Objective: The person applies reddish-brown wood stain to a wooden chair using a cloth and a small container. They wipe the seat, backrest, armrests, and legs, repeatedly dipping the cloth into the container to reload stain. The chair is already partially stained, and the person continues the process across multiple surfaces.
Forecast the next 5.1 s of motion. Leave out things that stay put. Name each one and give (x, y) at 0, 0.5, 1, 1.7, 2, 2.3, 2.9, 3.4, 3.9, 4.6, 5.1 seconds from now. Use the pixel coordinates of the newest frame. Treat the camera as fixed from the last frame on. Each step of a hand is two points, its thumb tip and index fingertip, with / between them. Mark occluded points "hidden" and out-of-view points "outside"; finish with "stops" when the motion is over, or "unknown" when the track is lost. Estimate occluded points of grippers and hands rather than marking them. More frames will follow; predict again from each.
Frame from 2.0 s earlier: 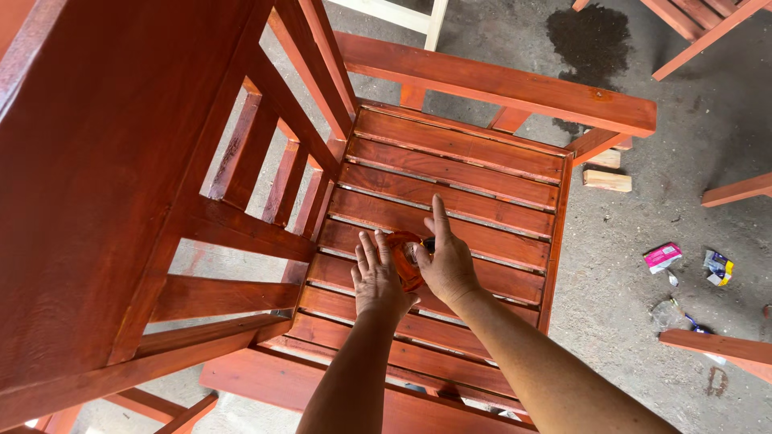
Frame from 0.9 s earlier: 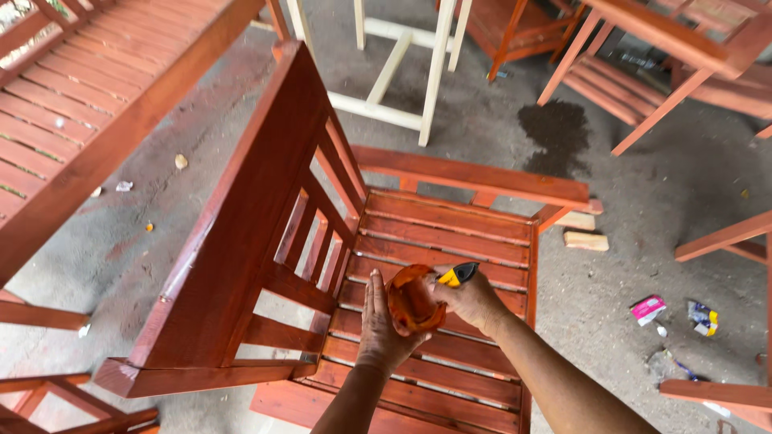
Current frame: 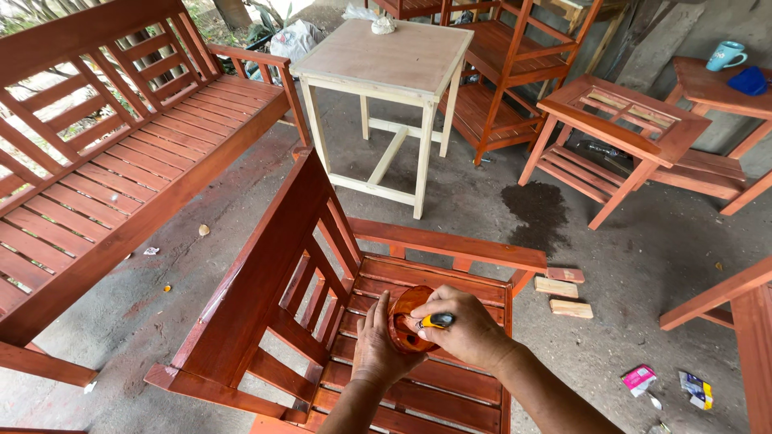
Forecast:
orange cut-off plastic bottle container: (414, 319) (426, 301) (433, 294) (374, 348) (351, 365) (347, 380) outside outside outside outside outside
cloth-wrapped brush with yellow and black handle: (425, 322) (453, 305) (463, 312) (371, 421) (402, 387) (432, 391) outside outside outside outside outside
left hand: (426, 356)/(383, 290) (434, 335)/(394, 272) (443, 343)/(413, 268) (375, 410)/(333, 302) (358, 426)/(325, 328) outside/(320, 339) outside/(345, 401) outside/(326, 420) outside/(225, 403) outside/(182, 417) outside/(207, 426)
right hand: (416, 334)/(413, 319) (443, 315)/(438, 301) (454, 322)/(442, 306) (377, 424)/(355, 403) (421, 392)/(422, 363) (454, 386)/(451, 365) outside outside outside/(438, 433) outside outside/(352, 426)

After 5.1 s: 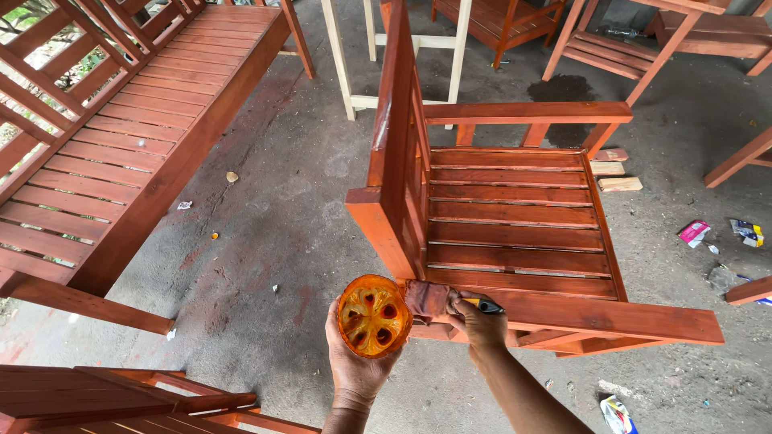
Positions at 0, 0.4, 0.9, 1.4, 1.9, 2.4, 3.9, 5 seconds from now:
orange cut-off plastic bottle container: (373, 317) (413, 308) (495, 307) (503, 315) (416, 327) (343, 328) (340, 289) (347, 285)
cloth-wrapped brush with yellow and black handle: (451, 303) (537, 307) (673, 329) (751, 337) (589, 318) (425, 305) (386, 175) (465, 275)
left hand: (406, 337)/(346, 297) (447, 327)/(386, 288) (529, 332)/(464, 287) (536, 339)/(474, 294) (449, 344)/(381, 308) (377, 344)/(311, 312) (376, 305)/(298, 274) (383, 295)/(309, 274)
right hand: (453, 297)/(458, 292) (537, 301)/(542, 299) (673, 324)/(681, 321) (747, 335)/(755, 331) (580, 319)/(588, 312) (424, 314)/(423, 304) (388, 197)/(374, 187) (470, 272)/(475, 267)

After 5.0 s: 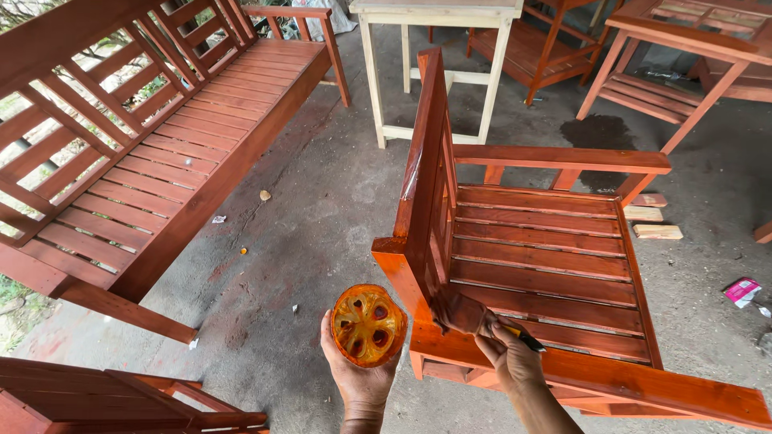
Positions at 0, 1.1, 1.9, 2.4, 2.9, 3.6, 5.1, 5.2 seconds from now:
orange cut-off plastic bottle container: (367, 325) (363, 318) (358, 340) (394, 358) (487, 379) (561, 399) (385, 374) (389, 373)
cloth-wrapped brush with yellow and black handle: (487, 322) (481, 275) (482, 335) (450, 334) (578, 368) outside (429, 377) (426, 365)
left hand: (401, 338)/(331, 312) (396, 334)/(322, 301) (392, 359)/(320, 323) (424, 378)/(358, 340) (520, 402)/(452, 354) (600, 428)/(526, 370) (412, 376)/(357, 370) (416, 373)/(361, 368)
right hand: (493, 319)/(497, 315) (488, 273)/(494, 268) (486, 330)/(491, 323) (448, 321)/(454, 319) (576, 360)/(585, 358) outside (431, 384)/(434, 381) (425, 370)/(428, 368)

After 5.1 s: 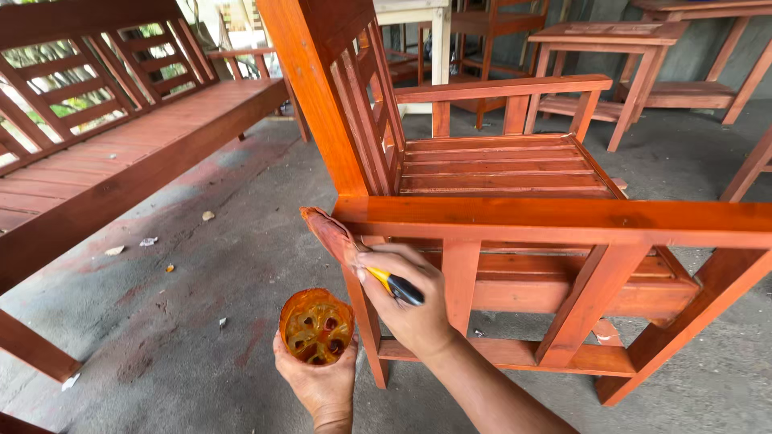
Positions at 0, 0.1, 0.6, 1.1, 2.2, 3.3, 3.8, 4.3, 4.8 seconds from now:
orange cut-off plastic bottle container: (317, 328) (322, 322) (391, 302) (500, 298) (470, 325) (309, 352) (307, 353) (313, 349) (319, 341)
cloth-wrapped brush with yellow and black handle: (359, 256) (357, 251) (482, 246) (687, 264) (718, 285) (372, 299) (374, 323) (371, 285) (373, 283)
left hand: (356, 330)/(276, 323) (360, 323)/(280, 316) (426, 322)/(354, 301) (535, 327)/(461, 284) (501, 353)/(429, 308) (347, 363)/(273, 357) (344, 368)/(270, 358) (347, 368)/(276, 352) (355, 359)/(284, 343)
right hand: (364, 272)/(365, 257) (359, 266)/(360, 252) (485, 263)/(493, 250) (691, 277)/(707, 265) (708, 292)/(724, 295) (386, 325)/(370, 316) (382, 341)/(365, 331) (379, 326)/(364, 315) (380, 323)/(368, 312)

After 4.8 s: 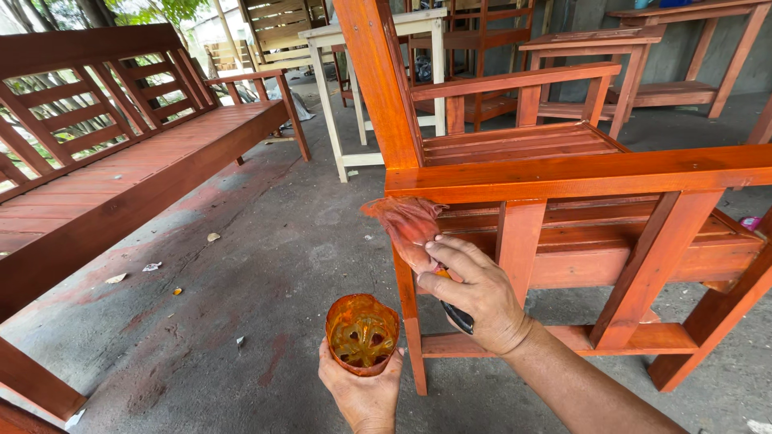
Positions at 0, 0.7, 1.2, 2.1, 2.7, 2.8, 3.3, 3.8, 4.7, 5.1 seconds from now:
orange cut-off plastic bottle container: (362, 334) (348, 337) (353, 368) (366, 375) (360, 384) (358, 387) (368, 383) (367, 383) (367, 387) (371, 367)
cloth-wrapped brush with yellow and black handle: (427, 256) (416, 305) (419, 372) (434, 399) (434, 415) (436, 415) (453, 394) (456, 393) (449, 391) (455, 396)
left hand: (402, 350)/(325, 339) (390, 347)/(308, 350) (391, 377)/(312, 377) (401, 384)/(328, 385) (397, 396)/(325, 394) (395, 398)/(323, 396) (405, 395)/(330, 389) (403, 396)/(327, 391) (404, 403)/(329, 395) (401, 384)/(328, 375)
right hand: (439, 298)/(426, 286) (432, 337)/(417, 321) (426, 395)/(417, 386) (440, 417)/(432, 407) outside/(433, 431) outside/(434, 431) (449, 384)/(452, 382) (469, 386)/(459, 382) (444, 384)/(449, 380) (463, 391)/(465, 386)

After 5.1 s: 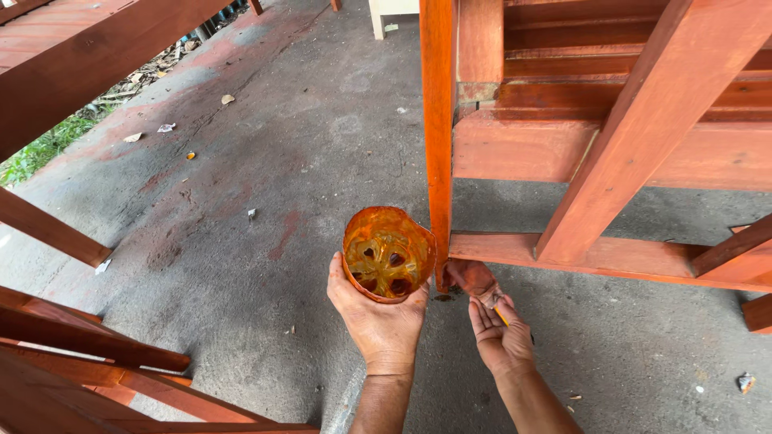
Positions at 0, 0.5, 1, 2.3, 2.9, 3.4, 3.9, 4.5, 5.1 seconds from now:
orange cut-off plastic bottle container: (388, 254) (391, 250) (375, 248) (389, 237) (389, 215) (384, 192) (389, 177) (395, 173) (389, 171)
cloth-wrapped brush with yellow and black handle: (486, 294) (464, 314) (446, 310) (496, 252) (495, 171) (523, 90) (513, 102) (515, 99) (504, 159)
left hand: (425, 278)/(335, 257) (431, 275)/(340, 253) (420, 270)/(329, 252) (434, 262)/(334, 237) (434, 239)/(323, 214) (430, 220)/(313, 194) (441, 203)/(318, 176) (448, 198)/(319, 167) (442, 200)/(314, 167)
right hand: (498, 290)/(500, 285) (463, 324)/(458, 316) (456, 331)/(430, 313) (496, 247)/(497, 245) (480, 171)/(482, 167) (510, 106)/(515, 100) (494, 130)/(496, 122) (500, 124)/(504, 115) (491, 177)/(491, 168)

